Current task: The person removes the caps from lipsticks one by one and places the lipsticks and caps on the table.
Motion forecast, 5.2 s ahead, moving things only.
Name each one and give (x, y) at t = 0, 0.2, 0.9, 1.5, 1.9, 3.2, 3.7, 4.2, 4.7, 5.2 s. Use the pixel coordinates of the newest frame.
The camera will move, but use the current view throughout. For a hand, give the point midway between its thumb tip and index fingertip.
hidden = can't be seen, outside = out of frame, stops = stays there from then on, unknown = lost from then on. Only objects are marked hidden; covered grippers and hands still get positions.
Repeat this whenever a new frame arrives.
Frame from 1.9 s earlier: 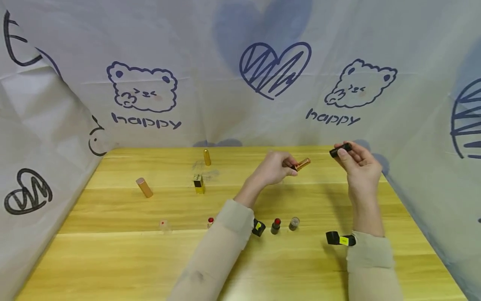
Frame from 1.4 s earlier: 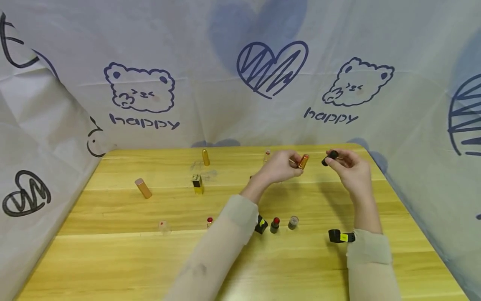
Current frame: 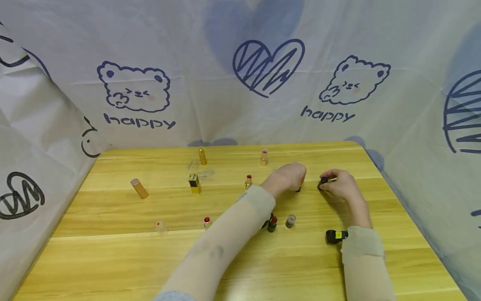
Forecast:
red lipstick in rose-gold tube: (264, 158) (264, 158) (264, 158) (264, 158) (264, 158) (263, 158) (260, 159) (258, 145) (259, 136) (259, 136)
clear lipstick cap: (265, 153) (265, 153) (265, 153) hidden hidden (264, 152) (261, 153) (259, 139) (264, 131) (264, 131)
left hand: (294, 184) (294, 183) (296, 180) (286, 147) (261, 137) (253, 143) (253, 146) (256, 142) (258, 138) (257, 138)
right hand: (314, 179) (315, 179) (314, 178) (315, 146) (294, 140) (262, 156) (258, 152) (257, 137) (262, 127) (262, 127)

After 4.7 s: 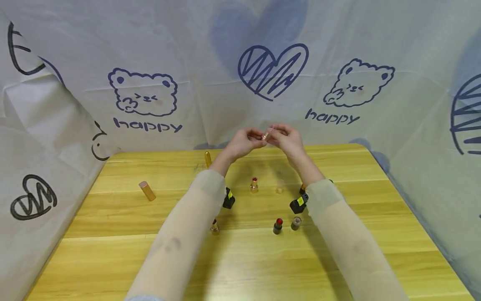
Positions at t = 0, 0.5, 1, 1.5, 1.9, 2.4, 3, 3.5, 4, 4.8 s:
red lipstick in rose-gold tube: (264, 139) (264, 139) (265, 137) (268, 130) (266, 133) (266, 140) (263, 155) (260, 158) (259, 161) (256, 165)
clear lipstick cap: (268, 134) (269, 134) (270, 132) (285, 125) (286, 131) (287, 141) (290, 162) (292, 167) stops
left hand: (262, 140) (262, 141) (263, 140) (263, 137) (261, 139) (263, 146) (258, 160) (255, 164) (253, 164) (252, 135)
right hand: (267, 130) (267, 129) (270, 127) (282, 121) (280, 129) (283, 139) (286, 159) (287, 164) (286, 164) (273, 145)

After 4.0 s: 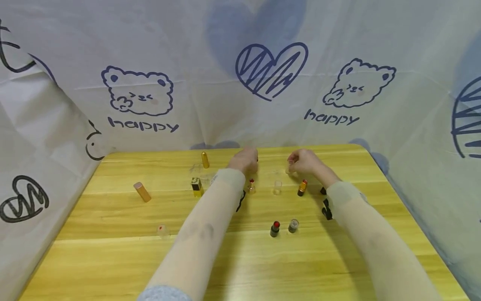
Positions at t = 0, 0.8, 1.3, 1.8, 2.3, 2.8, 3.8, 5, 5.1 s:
square gold lipstick: (198, 193) (198, 193) (198, 193) (198, 193) (198, 193) (198, 193) (197, 181) (198, 175) (199, 174)
square black and gold cap: (196, 184) (196, 184) (196, 184) (196, 184) (196, 184) (196, 184) (201, 173) (206, 165) (207, 165)
left hand: (251, 165) (250, 136) (208, 130) (169, 149) (169, 167) (182, 173) (192, 171) (197, 172) (197, 172)
right hand: (284, 165) (271, 146) (250, 145) (211, 167) (199, 174) (196, 179) (200, 167) (205, 159) (206, 159)

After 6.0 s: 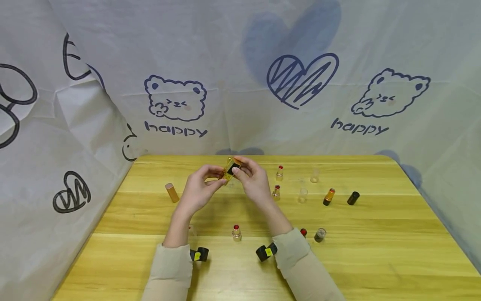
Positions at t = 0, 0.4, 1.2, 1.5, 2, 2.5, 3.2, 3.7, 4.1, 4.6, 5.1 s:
square gold lipstick: (226, 177) (226, 177) (226, 177) (226, 177) (223, 177) (223, 175) (222, 172) (212, 177) (213, 186) (214, 196) (213, 197)
square black and gold cap: (234, 168) (233, 168) (234, 168) (234, 167) (234, 166) (232, 164) (240, 160) (234, 175) (235, 190) (237, 197) (237, 196)
left hand: (224, 175) (223, 175) (223, 175) (223, 175) (221, 175) (220, 173) (219, 173) (211, 176) (212, 185) (211, 195) (211, 195)
right hand: (232, 163) (232, 163) (231, 165) (231, 165) (231, 164) (231, 162) (236, 159) (231, 171) (231, 186) (234, 193) (234, 194)

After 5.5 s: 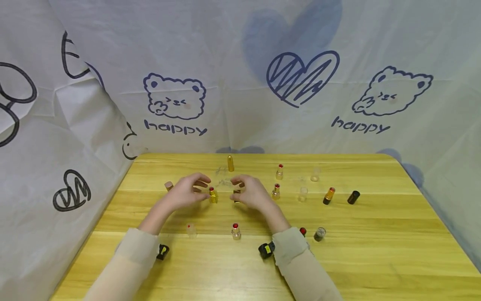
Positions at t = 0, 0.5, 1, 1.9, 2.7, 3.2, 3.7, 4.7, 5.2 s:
pink and gold lipstick: (173, 196) (173, 196) (173, 196) (173, 194) (176, 189) (178, 185) stops
pink lipstick cap: (169, 186) (169, 186) (169, 186) (169, 185) (169, 180) (170, 177) stops
left hand: (211, 186) (188, 169) (170, 170) (175, 182) (173, 173) (173, 169) stops
right hand: (230, 186) (227, 175) (207, 166) (178, 180) stops

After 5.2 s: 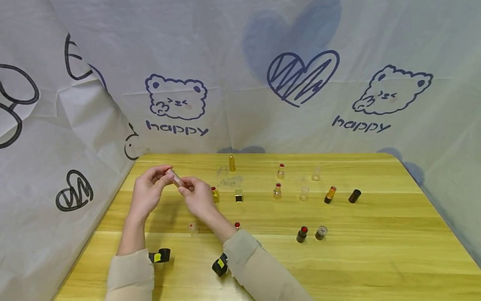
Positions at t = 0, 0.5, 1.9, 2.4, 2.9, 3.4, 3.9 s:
pink and gold lipstick: (180, 183) (179, 181) (179, 165) (190, 177) (193, 189) (193, 193) (194, 195)
pink lipstick cap: (172, 175) (170, 172) (164, 165) (171, 173) (174, 189) (173, 196) (172, 197)
left hand: (175, 169) (172, 166) (168, 161) (175, 171) (178, 186) (177, 193) (176, 195)
right hand: (181, 182) (182, 181) (183, 170) (193, 180) (196, 189) (196, 194) (196, 195)

